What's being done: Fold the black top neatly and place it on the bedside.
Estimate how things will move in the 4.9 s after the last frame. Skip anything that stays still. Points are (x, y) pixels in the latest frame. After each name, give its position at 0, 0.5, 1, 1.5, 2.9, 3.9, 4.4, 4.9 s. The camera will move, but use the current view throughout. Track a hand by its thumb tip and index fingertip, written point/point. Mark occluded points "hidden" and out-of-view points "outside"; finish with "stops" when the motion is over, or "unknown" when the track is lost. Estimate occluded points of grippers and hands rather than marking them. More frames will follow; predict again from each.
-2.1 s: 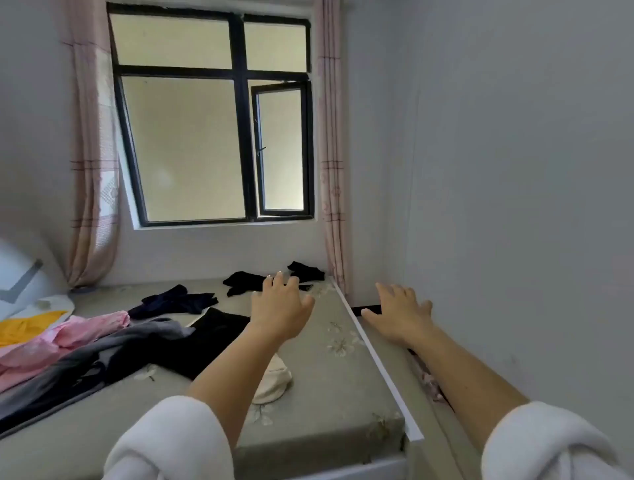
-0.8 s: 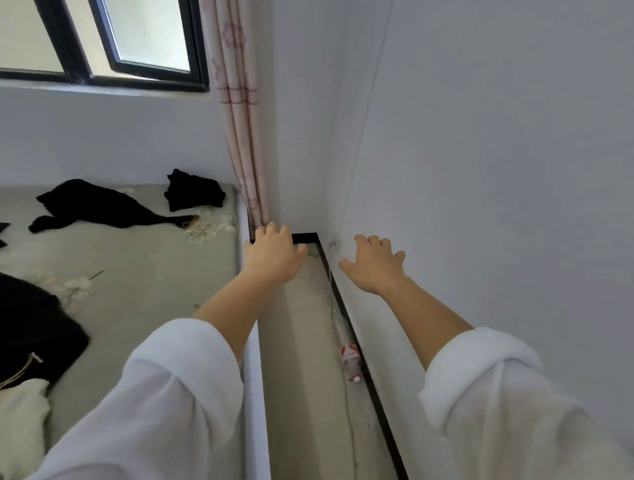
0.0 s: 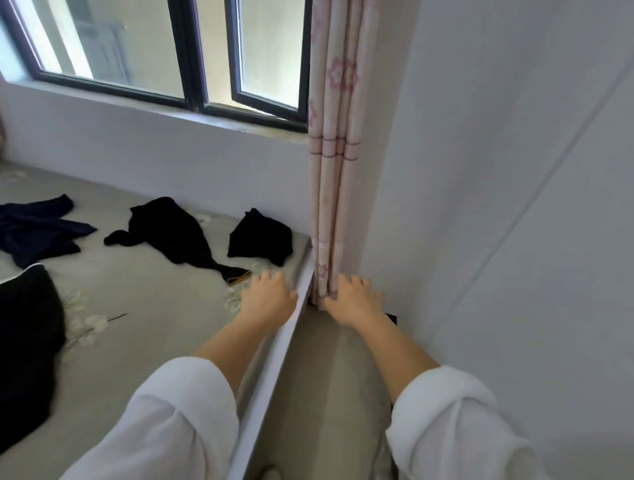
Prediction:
black long-sleeved top: (261, 238) (261, 238) (261, 238) (262, 231) (160, 239) (128, 226) (90, 220) (78, 213)
left hand: (290, 289)/(279, 280) (254, 223)/(246, 221) (243, 235)/(234, 236) (242, 237)/(243, 240) (127, 243)/(108, 244) (54, 215)/(44, 200) outside outside
right hand: (325, 294)/(339, 276) (286, 219)/(294, 211) (268, 227)/(270, 222) (261, 233)/(260, 235) (113, 156)/(105, 166) (155, 166)/(139, 155) (144, 143)/(147, 151) (136, 145)/(117, 140)

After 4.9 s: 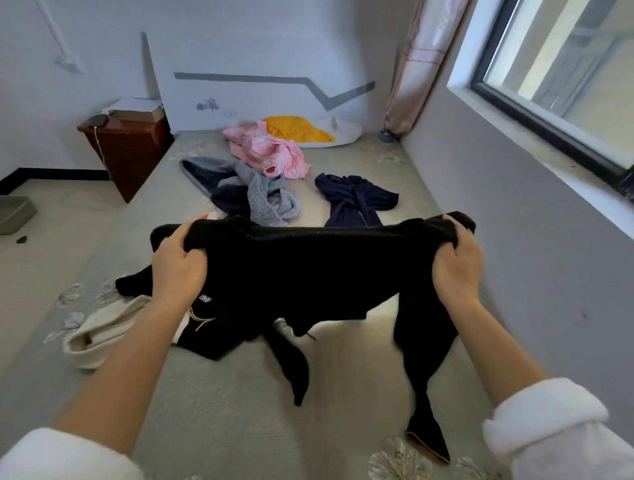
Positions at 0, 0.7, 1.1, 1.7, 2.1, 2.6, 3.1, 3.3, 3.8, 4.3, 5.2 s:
black long-sleeved top: (317, 274) (309, 296) (318, 222) (307, 315) (298, 368) (300, 380) (303, 400) (303, 398) (310, 400) (320, 403) (304, 405)
left hand: (196, 247)/(210, 211) (227, 228)/(237, 221) (230, 146)/(227, 126) (214, 366)/(214, 341) (222, 476)/(214, 455) outside outside outside/(268, 455) outside/(394, 454) outside/(400, 468) outside
right hand: (446, 243)/(432, 220) (418, 230)/(404, 236) (448, 165)/(448, 144) (422, 347)/(422, 327) (392, 455)/(394, 441) outside outside (412, 476)/(408, 473) (413, 396)/(402, 397) (451, 402)/(441, 406) (330, 433)/(325, 411)

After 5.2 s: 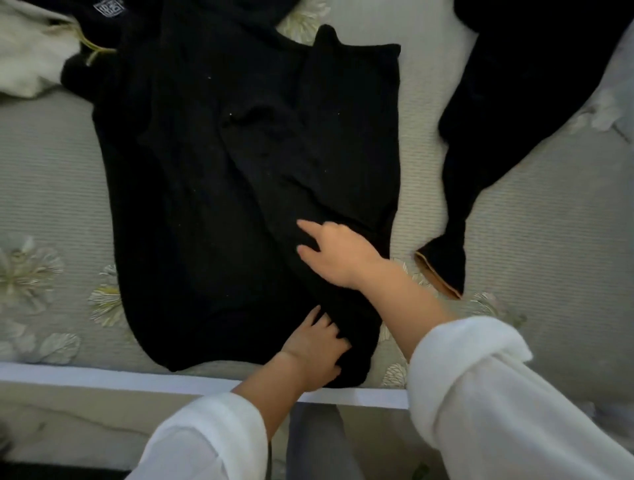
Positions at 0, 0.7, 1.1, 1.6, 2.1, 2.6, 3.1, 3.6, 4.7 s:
black long-sleeved top: (263, 203) (267, 194) (263, 191) (248, 200) (231, 189) (200, 177) (173, 172) (143, 184) (249, 210)
left hand: (342, 360)/(358, 329) (252, 139)/(233, 147) (224, 140)/(219, 129) (76, 163)/(79, 152) (106, 144)/(122, 150) (60, 123)/(79, 138) (41, 95)/(60, 92) outside (184, 288)/(195, 237)
right hand: (297, 246)/(297, 216) (355, 257)/(381, 224) (349, 268)/(381, 226) (214, 231)/(229, 184) (159, 210)/(187, 168) (79, 174)/(84, 170) (83, 158)/(93, 156) (73, 216)/(87, 192) (261, 231)/(266, 223)

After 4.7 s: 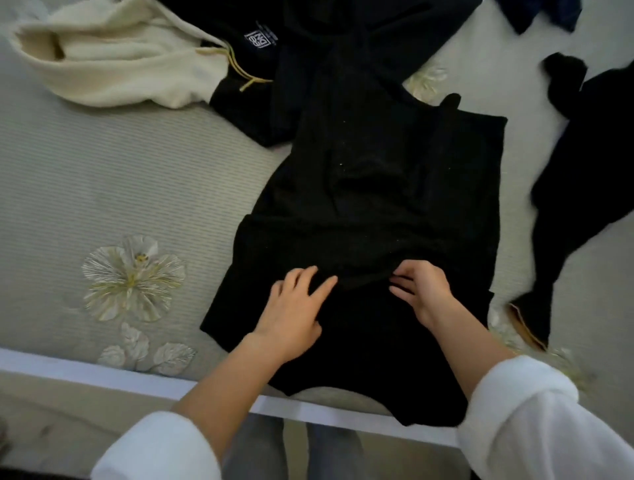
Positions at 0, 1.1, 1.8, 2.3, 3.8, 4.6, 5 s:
black long-sleeved top: (371, 247) (378, 244) (379, 243) (356, 331) (354, 262) (371, 257) (366, 249)
left hand: (317, 316)/(333, 269) (290, 340)/(297, 297) (275, 342)/(315, 313) (236, 436)/(250, 433) (258, 145)/(255, 150) (299, 180)/(285, 160) (271, 152)/(266, 147)
right hand: (395, 272)/(393, 263) (447, 335)/(457, 313) (448, 396)/(456, 347) outside/(465, 471) (474, 204)/(476, 210) (487, 216)/(492, 215) (501, 214)/(500, 212)

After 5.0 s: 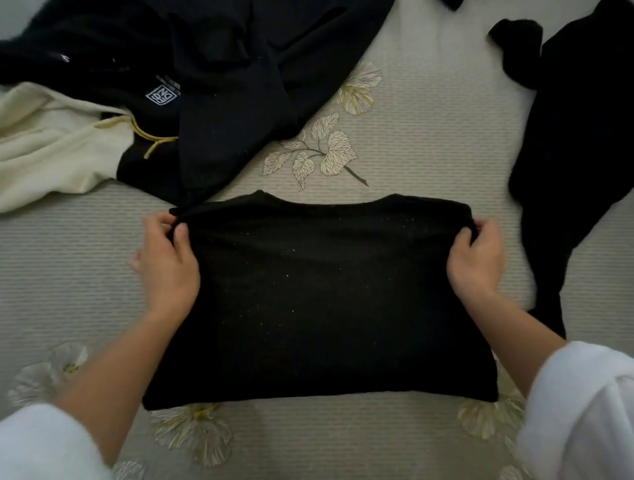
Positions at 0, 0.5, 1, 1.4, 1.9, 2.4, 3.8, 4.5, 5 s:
black long-sleeved top: (322, 299) (319, 293) (319, 293) (320, 295) (245, 300) (250, 293) (328, 345) (581, 405) outside
left hand: (176, 224)/(171, 219) (318, 307)/(305, 268) (299, 336)/(277, 295) (338, 359)/(335, 314) (191, 326)/(219, 314) (177, 355)/(172, 337) (260, 330)/(240, 311) (528, 343)/(518, 322) outside
right hand: (470, 226)/(470, 222) (373, 297)/(382, 261) (443, 327)/(469, 296) (448, 313)/(445, 305) (215, 311)/(213, 286) (275, 333)/(268, 322) (395, 400)/(399, 389) outside outside

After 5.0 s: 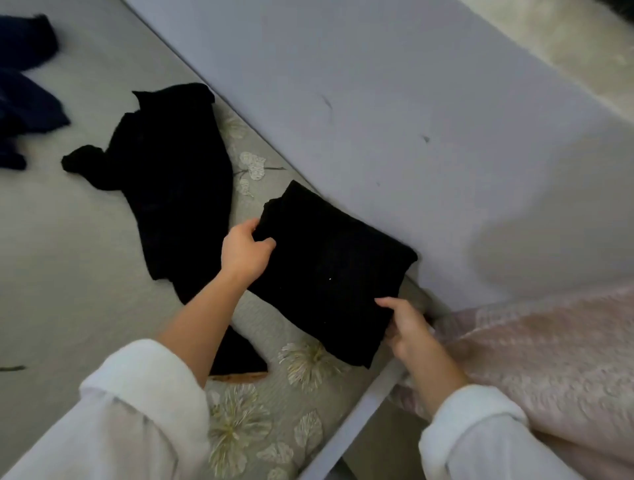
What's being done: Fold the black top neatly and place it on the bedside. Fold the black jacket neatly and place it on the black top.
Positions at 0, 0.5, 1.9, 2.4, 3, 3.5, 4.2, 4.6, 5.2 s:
black long-sleeved top: (327, 272) (342, 264) stops
black jacket with orange lining: (176, 183) (176, 183) (165, 288) (155, 453) outside outside (66, 474) outside outside
left hand: (272, 238)/(275, 227) (322, 281)/(306, 242) (141, 380)/(138, 396) outside outside outside outside/(75, 474) outside unknown
right hand: (371, 303)/(373, 299) (366, 296)/(394, 260) (210, 324)/(188, 281) (159, 417)/(160, 365) (156, 401)/(149, 412) outside (197, 448)/(188, 395) (129, 448)/(140, 450) outside

